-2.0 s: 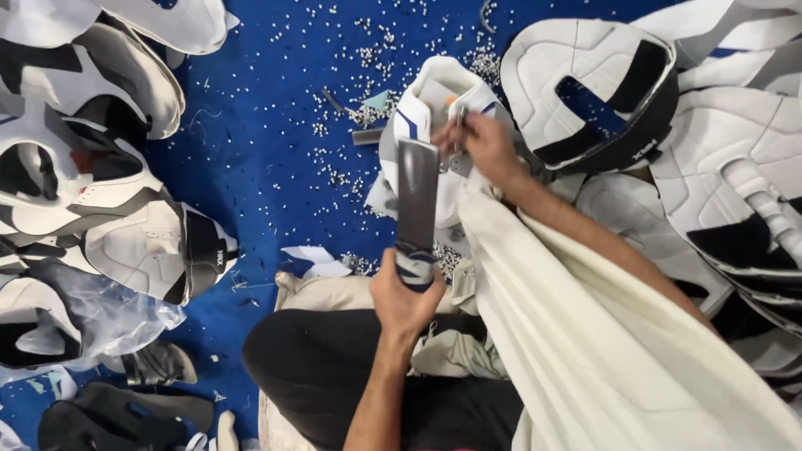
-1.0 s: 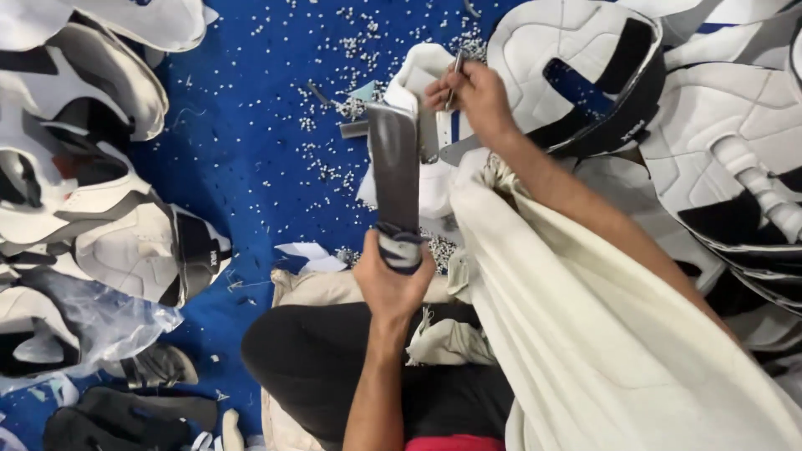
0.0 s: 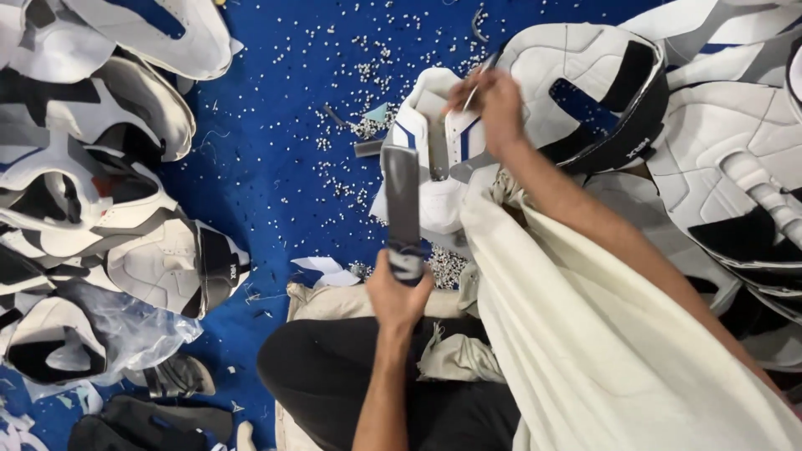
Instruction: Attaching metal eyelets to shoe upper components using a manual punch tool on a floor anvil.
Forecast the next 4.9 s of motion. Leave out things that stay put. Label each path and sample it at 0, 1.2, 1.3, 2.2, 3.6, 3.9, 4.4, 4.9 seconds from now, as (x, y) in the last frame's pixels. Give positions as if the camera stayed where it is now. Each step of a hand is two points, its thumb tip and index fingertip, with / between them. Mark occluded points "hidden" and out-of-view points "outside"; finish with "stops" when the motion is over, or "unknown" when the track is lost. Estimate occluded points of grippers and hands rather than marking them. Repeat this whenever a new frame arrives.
flat metal striking bar with cloth-wrapped handle: (402, 213) (302, 417) (328, 398) (342, 243) (399, 186) (377, 286) (403, 296) (403, 296)
slim metal punch: (480, 83) (427, 136) (423, 149) (425, 117) (415, 128) (502, 74) (556, 66) (519, 148)
white and grey shoe upper with blue stripes: (439, 150) (439, 150) (439, 150) (439, 150) (439, 150) (439, 150) (463, 85) (433, 177)
left hand: (425, 264)/(408, 257) (411, 317)/(367, 309) (397, 307)/(365, 306) (413, 274)/(384, 268) (412, 243)/(389, 233) (383, 312)/(351, 294) (426, 158)/(382, 128) (392, 214)/(364, 197)
right hand: (472, 82)/(464, 92) (424, 145)/(420, 147) (422, 155)/(413, 154) (421, 121)/(417, 124) (415, 129)/(409, 120) (495, 73)/(480, 72) (535, 85)/(529, 57) (500, 155)/(496, 137)

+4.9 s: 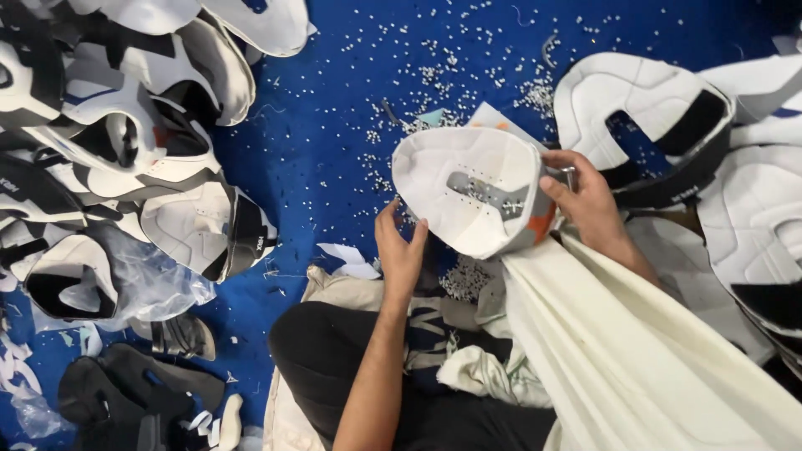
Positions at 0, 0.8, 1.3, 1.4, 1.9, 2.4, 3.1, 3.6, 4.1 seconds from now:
slim metal punch: (564, 175) (558, 192) (557, 195) (556, 195) (562, 192) (567, 182) (559, 188) stops
white and grey shoe upper with blue stripes: (474, 190) (474, 209) (473, 211) (473, 211) (473, 216) (479, 209) (480, 218) (474, 222) (461, 219)
left hand: (423, 220)/(397, 199) (414, 185)/(392, 183) (400, 189)/(390, 193) (400, 190)/(391, 194) (387, 187)/(377, 185) (394, 184)/(391, 191) (404, 188)/(398, 182) (397, 188)/(395, 193) (396, 220)/(393, 204)
right hand: (544, 180)/(542, 160) (528, 207)/(540, 176) (528, 200)/(540, 177) (527, 200)/(538, 177) (538, 198)/(544, 179) (542, 184)/(550, 171) (535, 190)/(537, 176) (528, 194)/(529, 179) (536, 183)/(538, 171)

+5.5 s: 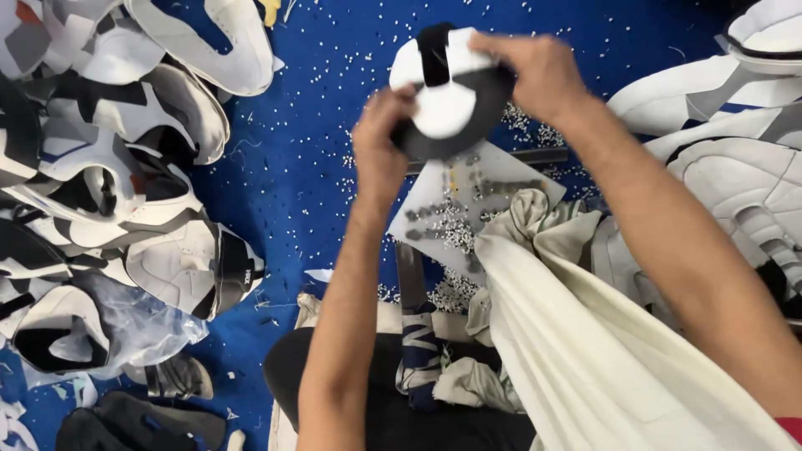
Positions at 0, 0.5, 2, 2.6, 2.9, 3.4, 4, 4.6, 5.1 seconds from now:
flat metal striking bar with cloth-wrapped handle: (416, 319) (416, 319) (412, 317) (401, 287) (464, 234) (378, 305) (429, 242) (423, 319) (383, 306)
slim metal punch: hidden hidden (496, 171) (487, 178) (488, 166) (489, 146) (492, 142) (488, 146) (493, 134)
black and white shoe upper: (449, 90) (459, 178) (487, 169) stops
left hand: (410, 123)/(414, 108) (436, 243)/(464, 220) (427, 333)/(391, 289) (449, 350)/(396, 291) (463, 291)/(439, 275) (455, 333)/(420, 309) (463, 298)/(428, 281) (467, 289)/(438, 278) (444, 267)/(407, 256)
right hand: (502, 70)/(479, 45) (515, 215)/(486, 190) (486, 172)/(487, 171) (482, 182)/(470, 176) (484, 194)/(468, 184) (483, 150)/(479, 156) (491, 139)/(485, 145) (479, 147)/(472, 149) (489, 138)/(482, 141)

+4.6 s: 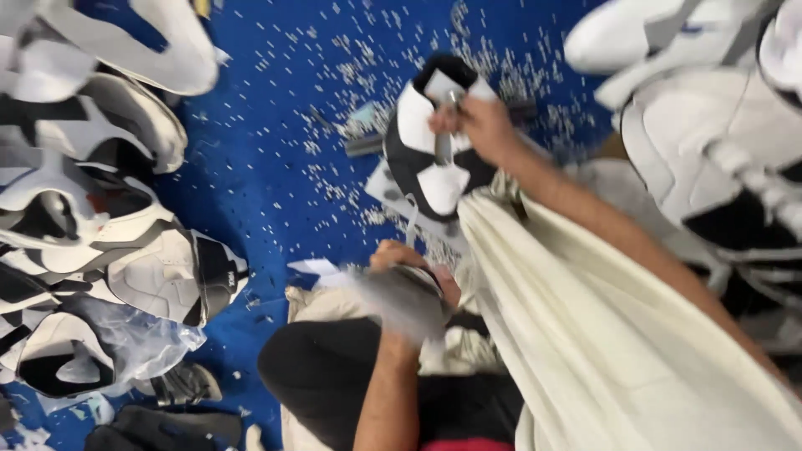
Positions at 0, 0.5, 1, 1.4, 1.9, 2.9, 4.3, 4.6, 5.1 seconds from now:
flat metal striking bar with cloth-wrapped handle: (395, 301) (354, 293) (332, 240) (423, 202) (325, 423) (410, 201) (340, 384) (396, 197) (389, 190)
slim metal punch: (456, 110) (460, 97) (467, 80) (477, 75) (430, 127) hidden (433, 91) (433, 95) (428, 96)
left hand: (445, 263)/(413, 256) (422, 244)/(379, 238) (434, 279)/(356, 262) (443, 250)/(420, 239) (421, 339)/(398, 342) (432, 259)/(395, 238) (424, 269)/(391, 273) (426, 241)/(404, 233) (407, 211)/(396, 210)
right hand: (446, 113)/(440, 117) (456, 101)/(449, 107) (464, 72)/(458, 79) (479, 62)/(469, 71) (426, 135)/(420, 136) (427, 152)/(414, 142) (427, 89)/(422, 94) (424, 94)/(418, 93) (433, 100)/(420, 95)

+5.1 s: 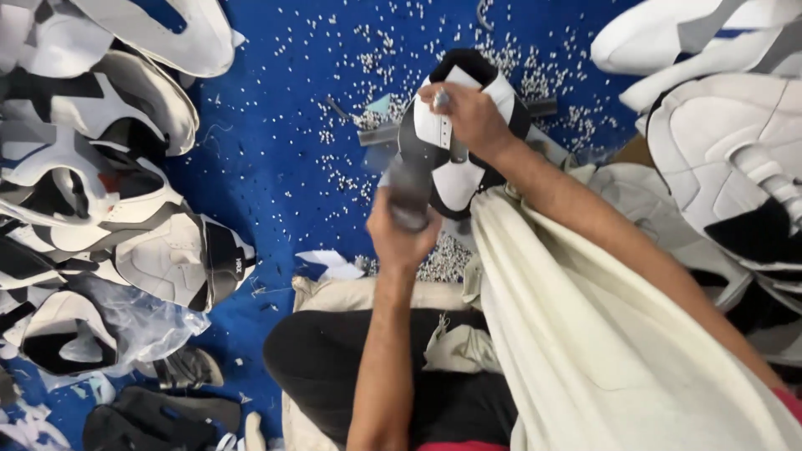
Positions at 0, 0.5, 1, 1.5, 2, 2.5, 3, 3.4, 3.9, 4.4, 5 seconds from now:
flat metal striking bar with cloth-wrapped handle: (403, 188) (406, 271) (392, 276) (392, 276) (392, 276) (398, 280) (400, 282) (367, 252) (394, 219) (414, 207) (392, 188)
slim metal punch: (441, 100) outside (649, 30) (477, 176) (488, 174) (496, 172) (466, 137) (459, 142) (474, 115) (469, 110) (462, 105)
black and white shoe upper: (461, 133) (461, 133) (302, 63) (197, 330) stops
white and grey shoe upper with blue stripes: (677, 31) (677, 31) (618, 24) (348, 168) (453, 123) (439, 136) stops
left hand: (416, 212)/(406, 211) (402, 278)/(364, 258) (326, 138)/(308, 138) (351, 205)/(314, 170) (424, 160)/(434, 135) (433, 224)/(462, 201) (412, 319)/(384, 283) (426, 321)/(379, 282) (444, 266)/(422, 260) (443, 256)/(421, 247) (449, 240)/(420, 234)
right hand: (446, 104)/(434, 99) outside (623, 33)/(643, 34) (448, 199)/(445, 175) (501, 110)/(472, 95) (497, 180)/(473, 159) (459, 147)/(459, 149) (452, 154)/(445, 148) (466, 114)/(462, 120) (460, 160)/(443, 155) (458, 102)/(452, 107)

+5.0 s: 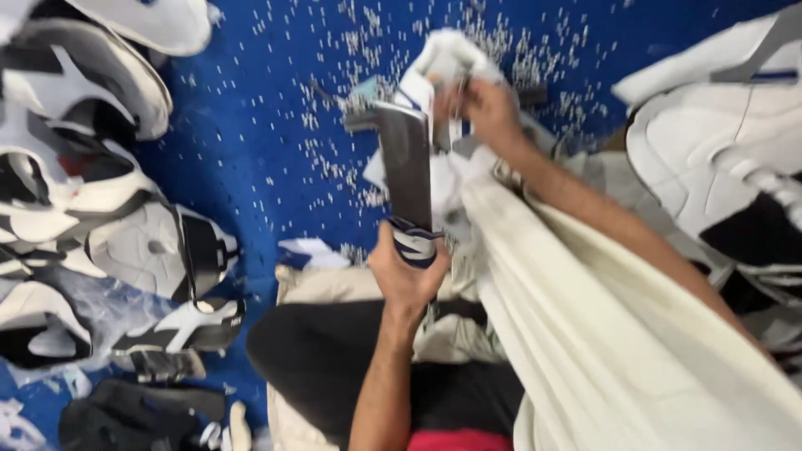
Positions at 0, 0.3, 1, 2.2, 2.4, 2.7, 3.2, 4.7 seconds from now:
flat metal striking bar with cloth-wrapped handle: (407, 185) (436, 193) (428, 186) (338, 405) (405, 218) (348, 407) (365, 233) (326, 352)
slim metal punch: (459, 103) (465, 93) (481, 68) (428, 142) (437, 137) (434, 129) (435, 101) (429, 84)
left hand: (442, 241)/(413, 233) (444, 245)/(416, 229) (446, 253)/(415, 243) (407, 315)/(387, 319) (427, 266)/(401, 256) (423, 332)/(376, 327) (415, 263)/(376, 257) (406, 232)/(382, 224)
right hand: (454, 100)/(448, 104) (463, 144)/(449, 131) (479, 69)/(469, 74) (425, 153)/(415, 150) (429, 156)/(416, 146) (429, 130)/(423, 131) (428, 99)/(423, 103) (426, 91)/(421, 93)

